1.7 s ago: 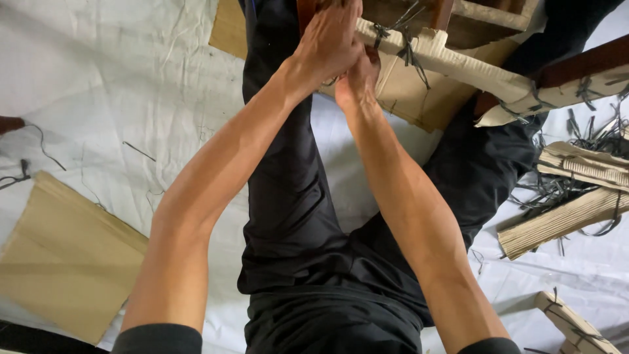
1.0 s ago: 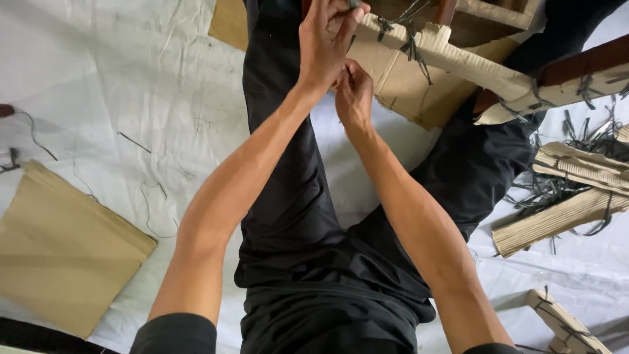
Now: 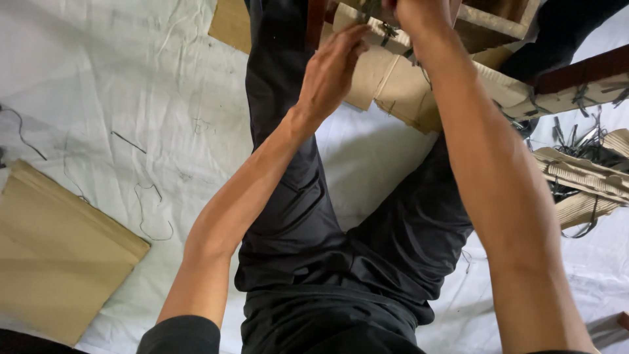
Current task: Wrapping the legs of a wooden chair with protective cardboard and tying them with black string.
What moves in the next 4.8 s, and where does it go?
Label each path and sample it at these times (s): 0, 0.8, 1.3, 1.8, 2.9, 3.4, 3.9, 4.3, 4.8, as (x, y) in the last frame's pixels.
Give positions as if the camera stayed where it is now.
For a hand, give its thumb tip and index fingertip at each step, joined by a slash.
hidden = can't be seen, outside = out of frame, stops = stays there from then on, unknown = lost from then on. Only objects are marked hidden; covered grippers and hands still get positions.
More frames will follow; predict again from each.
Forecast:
black string: (366, 14) (363, 32) (364, 33) (361, 31) (355, 46) (365, 42) (361, 41) (352, 36) (366, 32)
left hand: (357, 43)/(360, 24) (361, 29)/(373, 6) (357, 31)/(373, 2) (357, 52)/(352, 36) (335, 44)/(336, 44) (352, 57)/(352, 58) (342, 77)/(340, 81) (352, 32)/(344, 34) (355, 51)/(355, 35)
right hand: outside (391, 63)/(379, 59) (353, 45)/(356, 28) (338, 85)/(338, 83) (361, 36)/(360, 31) unknown

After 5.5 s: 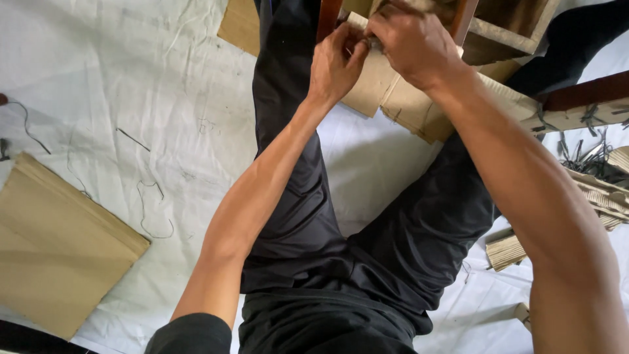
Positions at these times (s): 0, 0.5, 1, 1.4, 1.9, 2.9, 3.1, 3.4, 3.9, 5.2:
black string: (371, 39) (367, 29) (372, 26) (375, 27) (371, 12) (369, 36) (371, 33) (374, 27) (373, 31) (374, 24)
left hand: (364, 41)/(362, 37) (354, 32)/(358, 42) (342, 37)/(344, 48) (339, 44)/(343, 55) (372, 14)/(361, 10) (341, 28)/(349, 19) (365, 37)/(368, 20) (370, 38)/(369, 25) (365, 31)/(362, 27) (365, 26)/(361, 2)
right hand: (378, 38)/(373, 33) (378, 25)/(377, 22) (383, 8)/(387, 1) (387, 4)/outside (374, 17)/(378, 7) (377, 22)/(376, 19) (375, 28)/(376, 23) (377, 34)/(383, 27) (374, 30)/(375, 15) (393, 26)/(391, 14)

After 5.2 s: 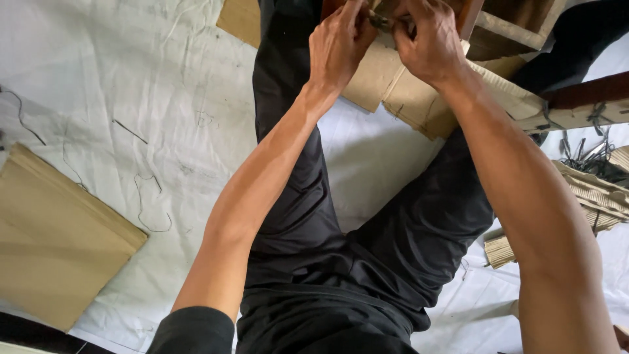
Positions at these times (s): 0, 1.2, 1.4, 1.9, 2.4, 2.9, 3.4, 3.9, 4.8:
black string: (379, 22) (368, 46) stops
black string: hidden hidden hidden hidden hidden (514, 245) (504, 260) (383, 227) (368, 182)
left hand: (370, 23)/outside (358, 130)/(358, 126) (360, 173)/(360, 168) (365, 174)/(369, 162) (335, 127)/(332, 95) (330, 114)/(319, 69) (288, 91)/(246, 91) (375, 178)/(378, 176) (357, 186)/(361, 185)
right hand: (399, 23)/(397, 11) (369, 175)/(369, 176) (353, 183)/(352, 174) (428, 195)/(435, 189) (514, 248)/(524, 245) (510, 249)/(518, 247) (498, 264)/(509, 258) (379, 229)/(385, 213) (387, 173)/(377, 172)

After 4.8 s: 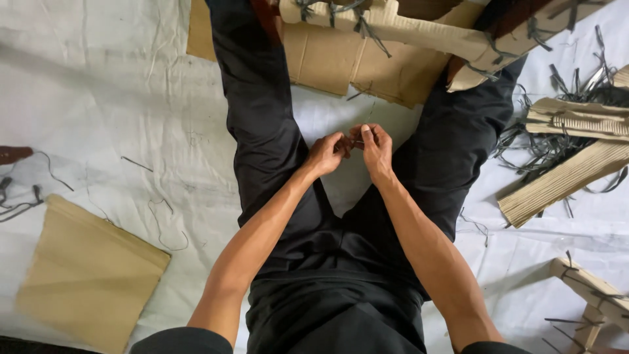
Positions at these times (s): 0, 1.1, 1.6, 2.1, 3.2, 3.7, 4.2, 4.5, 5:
black string: (352, 141) (361, 141) (389, 64) (393, 37) outside (405, 24) (409, 24) stops
left hand: (343, 147)/(347, 146) (340, 150)/(341, 149) (410, 2)/outside outside/(418, 2) (402, 16)/(406, 15) outside/(413, 6) (420, 31)/(422, 22) (402, 42)/(404, 38) (403, 39)/(398, 45)
right hand: (365, 126)/(357, 128) (392, 113)/(387, 114) (398, 49)/(395, 45) (388, 53)/(381, 53) outside (394, 41)/(407, 17) (391, 64)/(385, 68) (395, 78)/(390, 80) (424, 47)/(418, 24)

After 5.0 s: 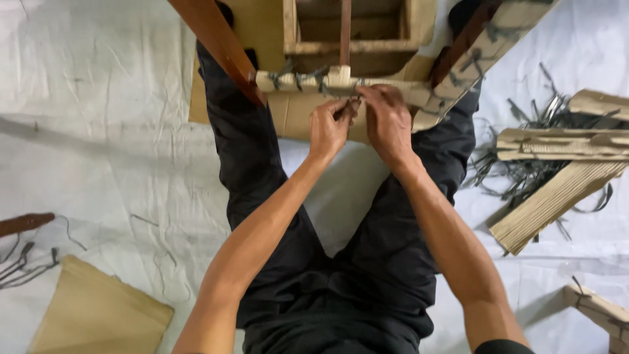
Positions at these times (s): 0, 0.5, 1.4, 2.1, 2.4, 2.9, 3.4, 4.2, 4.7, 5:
left hand: (355, 103)/(354, 107) (356, 105)/(356, 105) (351, 108)/(351, 103) (355, 93)/(350, 95) (354, 76)/(347, 80) (359, 100)/(363, 94) (358, 95)/(357, 106) (349, 107)/(354, 114) (355, 119)/(351, 114) (348, 117)/(349, 112)
right hand: (370, 108)/(361, 92) (361, 104)/(353, 88) (361, 90)/(358, 83) (361, 96)/(357, 87) (361, 93)/(362, 90) (362, 92)/(366, 95) (365, 98)/(360, 91) (378, 81)/(377, 80) (365, 60)/(374, 65) (371, 55)/(378, 55)

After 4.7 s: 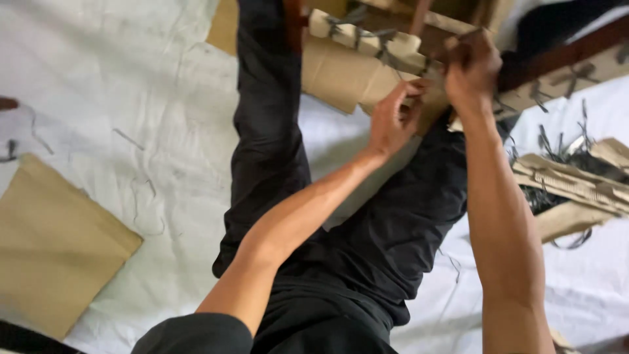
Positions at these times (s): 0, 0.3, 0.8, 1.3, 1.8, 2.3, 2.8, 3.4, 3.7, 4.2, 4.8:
black string: (428, 69) (435, 67) (433, 69) (438, 72) (441, 65) (431, 65) (434, 75) (427, 76) (431, 71) stops
left hand: (420, 98)/(418, 91) (411, 93)/(415, 88) (414, 90)/(416, 86) (413, 96)/(417, 93) (446, 53)/(441, 47) (418, 66)/(413, 61) (425, 82)/(424, 78) (427, 73)/(436, 51) (429, 75)/(433, 50) (433, 56)/(435, 51) (434, 59)/(435, 56)
right hand: (451, 37)/(457, 47) (462, 34)/(470, 37) (443, 60)/(448, 60) (452, 67)/(452, 68) (441, 70)/(441, 62) (437, 68)/(439, 68) (442, 65)/(441, 68) (433, 72)/(437, 70) (434, 77)/(439, 70) (439, 64)/(448, 59) (444, 61)/(453, 61)

